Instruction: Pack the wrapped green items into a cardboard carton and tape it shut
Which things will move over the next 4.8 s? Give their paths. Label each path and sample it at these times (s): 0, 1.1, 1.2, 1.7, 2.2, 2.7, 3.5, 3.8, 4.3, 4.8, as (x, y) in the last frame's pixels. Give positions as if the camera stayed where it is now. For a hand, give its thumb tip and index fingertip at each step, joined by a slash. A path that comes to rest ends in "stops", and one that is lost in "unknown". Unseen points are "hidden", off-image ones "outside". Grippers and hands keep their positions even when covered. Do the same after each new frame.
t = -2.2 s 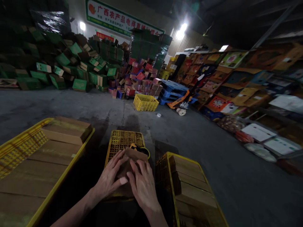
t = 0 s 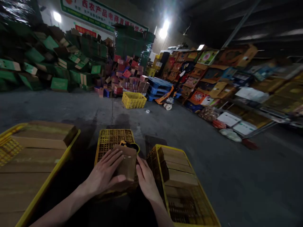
left hand: (123, 176)/(125, 156) (130, 183)/(131, 157) (130, 183)/(131, 157) (123, 181)/(127, 172) (116, 180)/(118, 168) (113, 179)/(116, 167) (113, 180)/(117, 167) (116, 177)/(120, 165) (126, 176)/(129, 160) (123, 167)/(128, 155)
right hand: (139, 165)/(137, 156) (136, 175)/(133, 164) (139, 175)/(134, 167) (134, 172)/(131, 164) (123, 164)/(124, 155) (109, 157)/(111, 145) (116, 170)/(115, 154) (128, 183)/(126, 167) (128, 167)/(129, 154) (132, 179)/(133, 163)

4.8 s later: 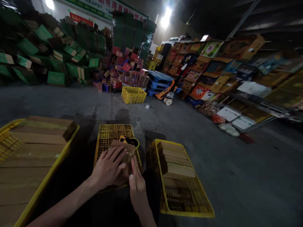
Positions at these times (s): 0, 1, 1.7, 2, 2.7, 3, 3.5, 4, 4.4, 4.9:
taped brown cardboard carton: (121, 162) (107, 160) (116, 165) (114, 166) (115, 165) (116, 164) (115, 164) (114, 167) stops
left hand: (122, 163)/(127, 150) (86, 166)/(84, 153) (106, 175)/(104, 160) (112, 181)/(117, 166) (100, 179)/(100, 163) (100, 170)/(105, 160) (102, 170)/(106, 159) (118, 172)/(120, 162) (116, 175)/(120, 163) (109, 177)/(110, 161)
right hand: (132, 174)/(132, 158) (125, 167)/(132, 157) (123, 174)/(131, 162) (113, 177)/(117, 164) (117, 175)/(124, 163) (101, 172)/(107, 161) (115, 167)/(119, 157) (126, 167)/(132, 158) (126, 168)/(132, 158) (124, 176)/(131, 164)

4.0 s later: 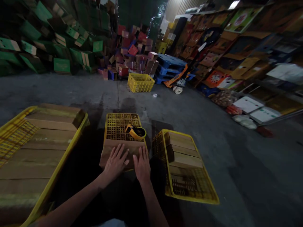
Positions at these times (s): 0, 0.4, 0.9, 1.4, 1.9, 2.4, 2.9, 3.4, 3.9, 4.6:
left hand: (126, 159)/(129, 150) (125, 162)/(129, 151) (119, 163)/(119, 150) (130, 164)/(137, 155) (110, 158)/(104, 145) (112, 158)/(112, 145) (109, 164)/(116, 156) (111, 157)/(111, 144) (104, 152)/(106, 142) (121, 160)/(123, 148)
right hand: (134, 156)/(140, 147) (135, 156)/(140, 148) (133, 163)/(140, 153) (133, 163)/(138, 154) (139, 164)/(145, 154) (140, 162)/(146, 154) (120, 163)/(125, 152) (132, 157)/(136, 148) (106, 158)/(108, 145) (144, 151)/(144, 144)

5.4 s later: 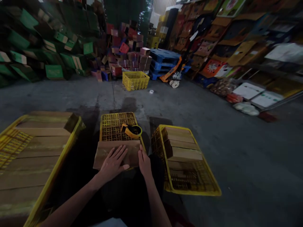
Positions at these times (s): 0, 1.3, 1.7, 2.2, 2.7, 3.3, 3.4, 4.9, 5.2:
taped brown cardboard carton: (118, 155) (115, 153) (106, 154) (118, 153) (122, 152) (121, 152) (121, 152) (120, 148) (120, 147)
left hand: (126, 163)/(126, 148) (95, 149)/(93, 145) (88, 149)/(90, 149) (100, 151)/(103, 154) (104, 147)/(107, 150) (101, 150)/(99, 143) (102, 148)/(100, 142) (101, 141)/(104, 141) (103, 141)/(105, 141)
right hand: (140, 151)/(140, 145) (134, 151)/(135, 146) (119, 156)/(124, 142) (122, 152)/(122, 137) (136, 148)/(140, 136) (138, 153)/(142, 148) (138, 152)/(142, 147) (138, 147)/(139, 145) unknown

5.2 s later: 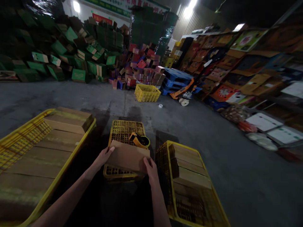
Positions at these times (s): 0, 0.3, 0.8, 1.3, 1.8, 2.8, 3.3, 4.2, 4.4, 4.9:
left hand: (114, 147)/(115, 147) (113, 151)/(112, 146) (111, 163)/(107, 152) (119, 164)/(123, 154) (117, 160)/(122, 151) (110, 155)/(110, 148) (115, 158)/(114, 147) (131, 171)/(130, 154) (121, 164)/(118, 148) (127, 178)/(128, 160)

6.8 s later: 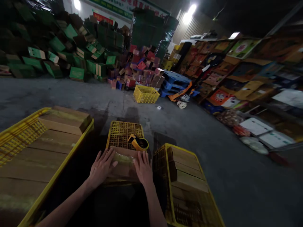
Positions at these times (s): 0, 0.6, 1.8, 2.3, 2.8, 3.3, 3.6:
left hand: (116, 162)/(116, 152) (131, 173)/(132, 159) (116, 192)/(120, 177) (116, 179)/(120, 172) (137, 176)/(137, 159) (139, 175)/(139, 155) (121, 171)/(120, 153)
right hand: (134, 160)/(138, 152) (137, 165)/(145, 156) (104, 175)/(109, 160) (124, 164)/(128, 153) (138, 161)/(140, 153) stops

